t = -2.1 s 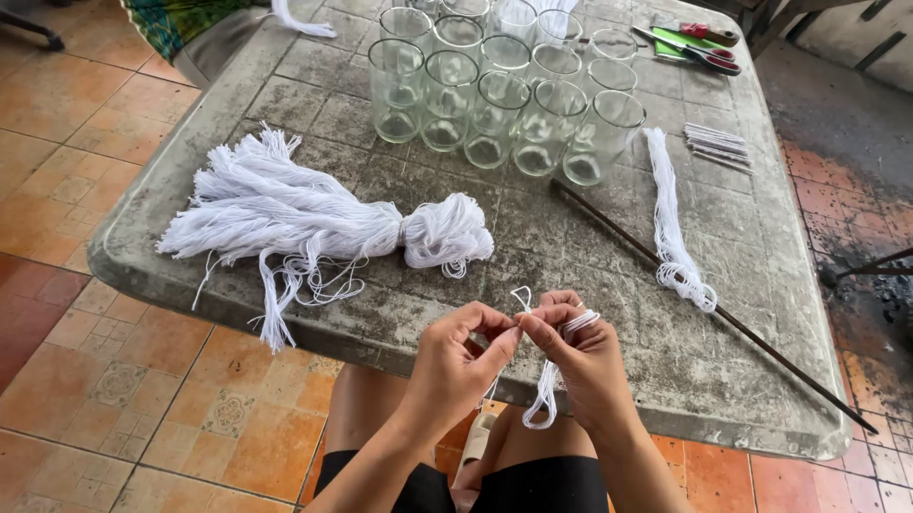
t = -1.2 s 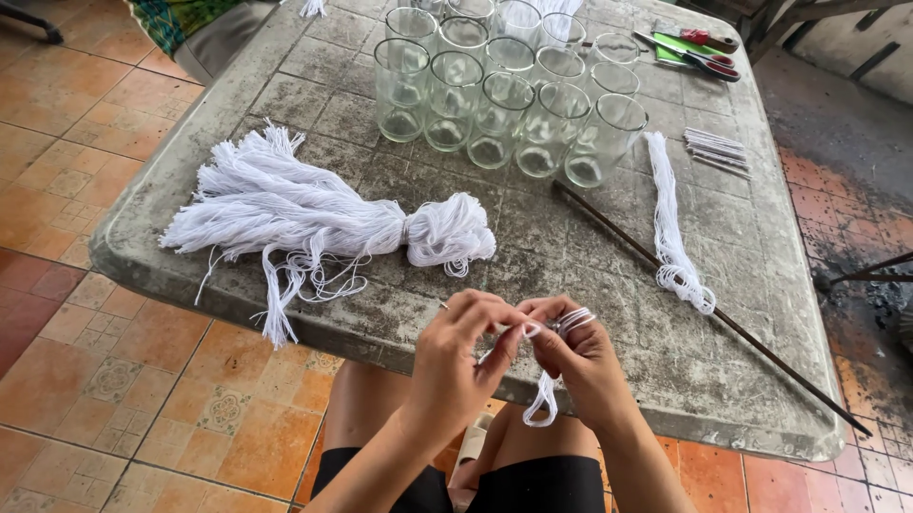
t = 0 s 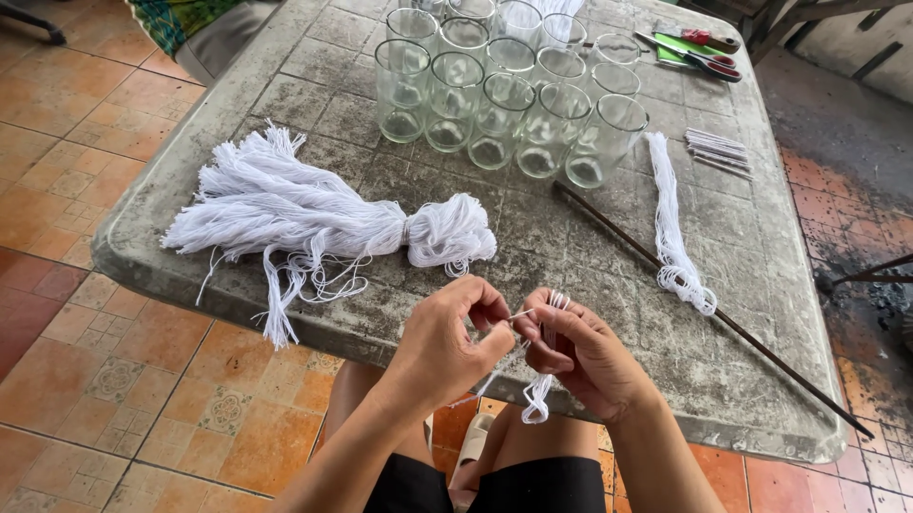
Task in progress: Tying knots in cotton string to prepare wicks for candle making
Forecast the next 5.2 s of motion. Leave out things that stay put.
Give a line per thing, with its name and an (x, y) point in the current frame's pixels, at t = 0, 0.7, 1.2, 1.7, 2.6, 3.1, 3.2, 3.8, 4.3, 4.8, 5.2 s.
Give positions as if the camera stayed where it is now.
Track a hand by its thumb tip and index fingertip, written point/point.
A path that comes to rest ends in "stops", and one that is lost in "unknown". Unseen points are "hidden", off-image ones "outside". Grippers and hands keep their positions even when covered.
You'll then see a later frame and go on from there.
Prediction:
small bunch of knotted white strings: (541, 385) (536, 385) (578, 338) (595, 319) (620, 292) (619, 294) (615, 297) (645, 296) (656, 357) (683, 356) (674, 344)
single white cotton string: hidden hidden hidden hidden hidden hidden (498, 234) (622, 253) (614, 301) (582, 314) (618, 286)
left hand: (500, 331)/(502, 325) (525, 319)/(521, 317) (573, 372)/(579, 400) (416, 254)/(422, 257) (488, 264)/(486, 213) (484, 256)/(485, 222) (488, 255)/(494, 231) (465, 247)/(464, 246) (609, 356)/(626, 276) (454, 295)/(457, 254) (529, 315)/(555, 279)
right hand: (536, 307)/(539, 322) (528, 338)/(518, 364) (588, 279)/(577, 292) unknown

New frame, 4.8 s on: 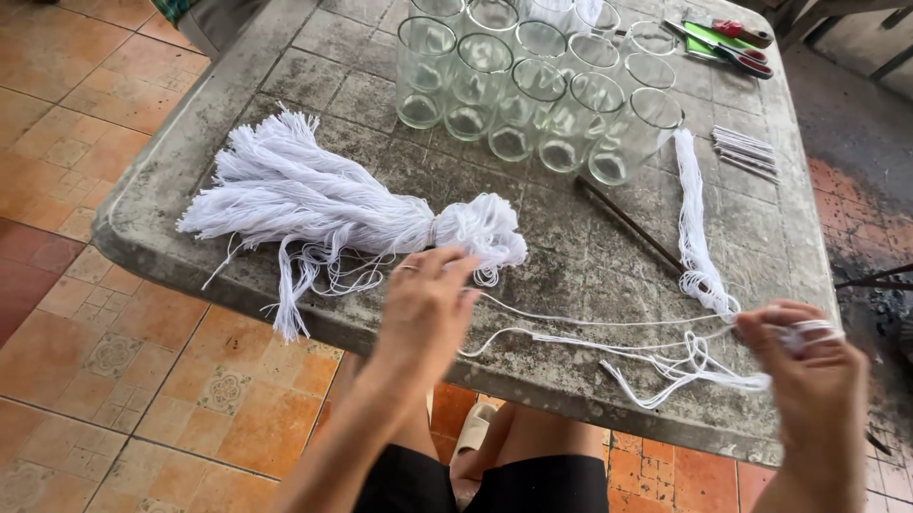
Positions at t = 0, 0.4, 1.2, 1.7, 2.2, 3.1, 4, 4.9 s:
small bunch of knotted white strings: (713, 375) (705, 362) (696, 366) (691, 363) (698, 364) (753, 390) (874, 404) (646, 365)
single white cotton string: (606, 323) (653, 301) (580, 291) (576, 294) (587, 305) (582, 283) (764, 372) (564, 357)
left hand: (477, 300)/(483, 258) (560, 328)/(590, 292) (453, 292)/(444, 289) (444, 361)/(428, 333) (413, 329)/(401, 332) (367, 276)/(354, 272) (705, 273)/(674, 234) (563, 264)/(567, 266)
right hand: (746, 327)/(755, 330) (753, 300)/(769, 305) (731, 291)/(747, 294) (695, 295)/(707, 295) (766, 273)/(773, 282) (873, 290)/(841, 297) (884, 177)/(891, 220) (577, 235)/(581, 214)

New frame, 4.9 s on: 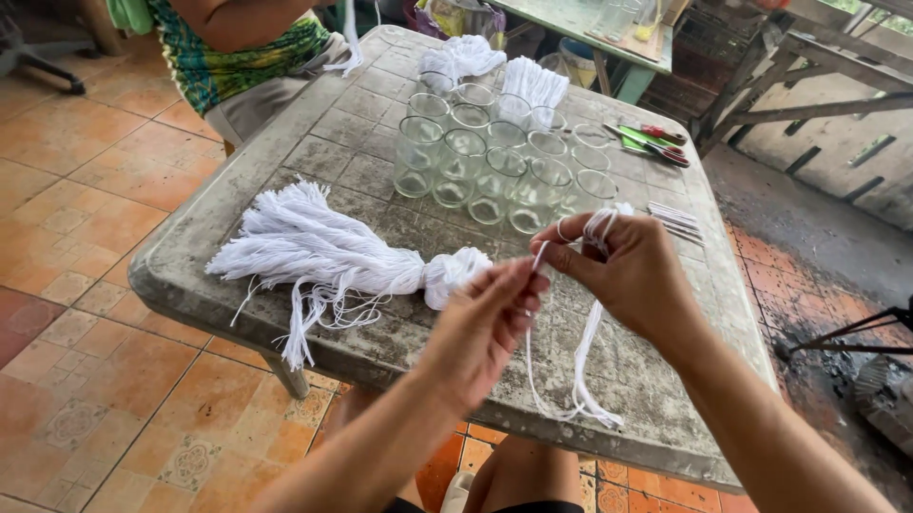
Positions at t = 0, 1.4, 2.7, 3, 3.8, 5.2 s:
small bunch of knotted white strings: (586, 342) (574, 380) (558, 393) (557, 394) (561, 395) (536, 409)
single white cotton string: (529, 342) (493, 350) (519, 364) (527, 368) (540, 371) (514, 358)
left hand: (525, 273)/(529, 278) (549, 313)/(545, 307) (541, 311)/(542, 308) (534, 310)/(529, 314) (527, 309)/(527, 317) (525, 319)/(522, 328)
right hand: (533, 252)/(535, 238) (550, 309)/(549, 304) (550, 311)/(546, 320) (545, 316)/(538, 321) (539, 331)/(540, 324) (558, 324)/(529, 320)

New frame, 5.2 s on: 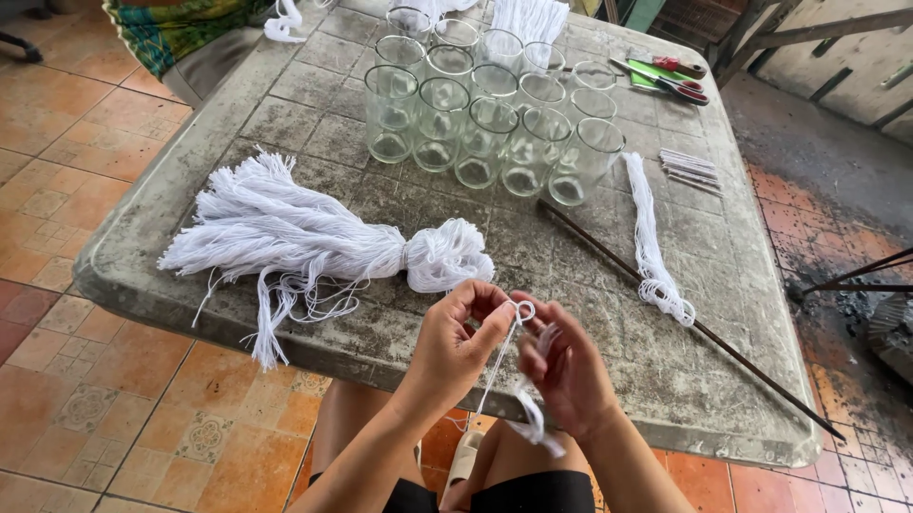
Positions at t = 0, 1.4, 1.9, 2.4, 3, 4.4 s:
small bunch of knotted white strings: (531, 402) (526, 401) (534, 395) (538, 394) (547, 380) (583, 309)
single white cotton string: (504, 349) (511, 325) (514, 320) (519, 324) (512, 351) hidden
left hand: (512, 309)/(510, 318) (503, 310)/(498, 317) (502, 307)/(501, 318) (511, 315)/(509, 320) (517, 327)/(513, 334) (393, 336)/(389, 366)
right hand: (553, 307)/(522, 301) (529, 332)/(521, 343) (537, 334)/(521, 335) (534, 336)/(527, 341) (529, 332)/(528, 335) (784, 243)/(777, 235)

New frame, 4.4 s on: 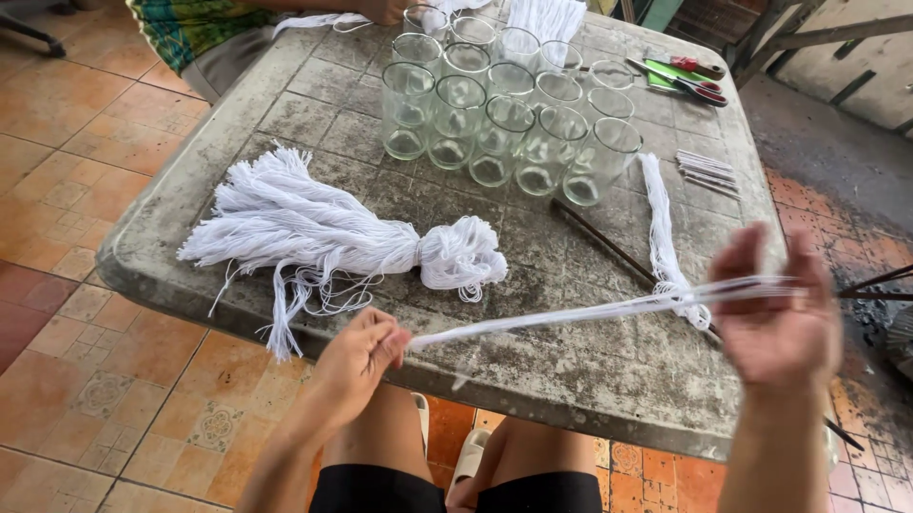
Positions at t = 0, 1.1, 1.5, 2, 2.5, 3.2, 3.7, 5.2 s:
small bunch of knotted white strings: (599, 311) (566, 363) (564, 359) (554, 358) (774, 397) (713, 385) (702, 388) (693, 385)
single white cotton string: hidden hidden hidden (504, 279) (679, 303) (625, 322) (615, 325) (531, 308)
left hand: (407, 334)/(402, 363) (450, 264)/(454, 263) (450, 258)/(451, 258) (480, 291)/(479, 249) (535, 324)/(506, 235) (427, 307)/(434, 288) (486, 322)/(480, 317) (352, 302)/(344, 300)
right hand: (808, 248)/(802, 239) (465, 284)/(464, 268) (464, 270)/(466, 271) (528, 270)/(524, 276) (819, 330)/(836, 336) (780, 292)/(788, 302) (742, 290)/(756, 296) (703, 313)/(698, 314)

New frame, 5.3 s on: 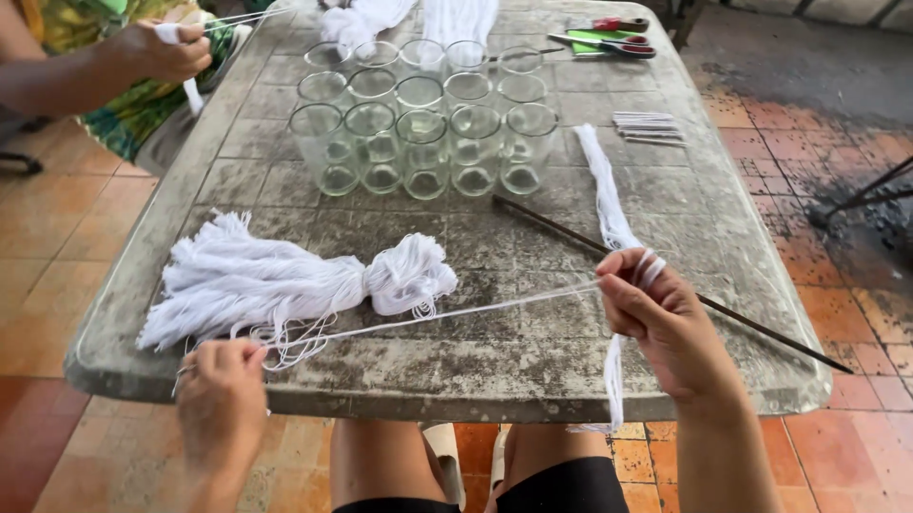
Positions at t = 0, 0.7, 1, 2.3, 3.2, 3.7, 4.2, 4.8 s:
small bunch of knotted white strings: (613, 363) (608, 398) (564, 388) (442, 405) (481, 384) (482, 379) stops
single white cotton string: (442, 313) (509, 372) (500, 352) (383, 356) (410, 346) (403, 352) (454, 308) (449, 311)
left hand: (264, 355)/(256, 356) (452, 332)/(443, 286) (506, 333)/(488, 292) (441, 333)/(453, 332) (465, 332)/(466, 327) (425, 319)/(429, 314) (451, 317)/(441, 311) (435, 321)/(436, 320)
right hand: (606, 280)/(604, 278) (524, 300)/(556, 270) (504, 296)/(535, 268) (431, 332)/(417, 326) (453, 308)/(440, 300) (455, 318)/(455, 314) (465, 303)/(465, 302) (460, 319)/(463, 319)

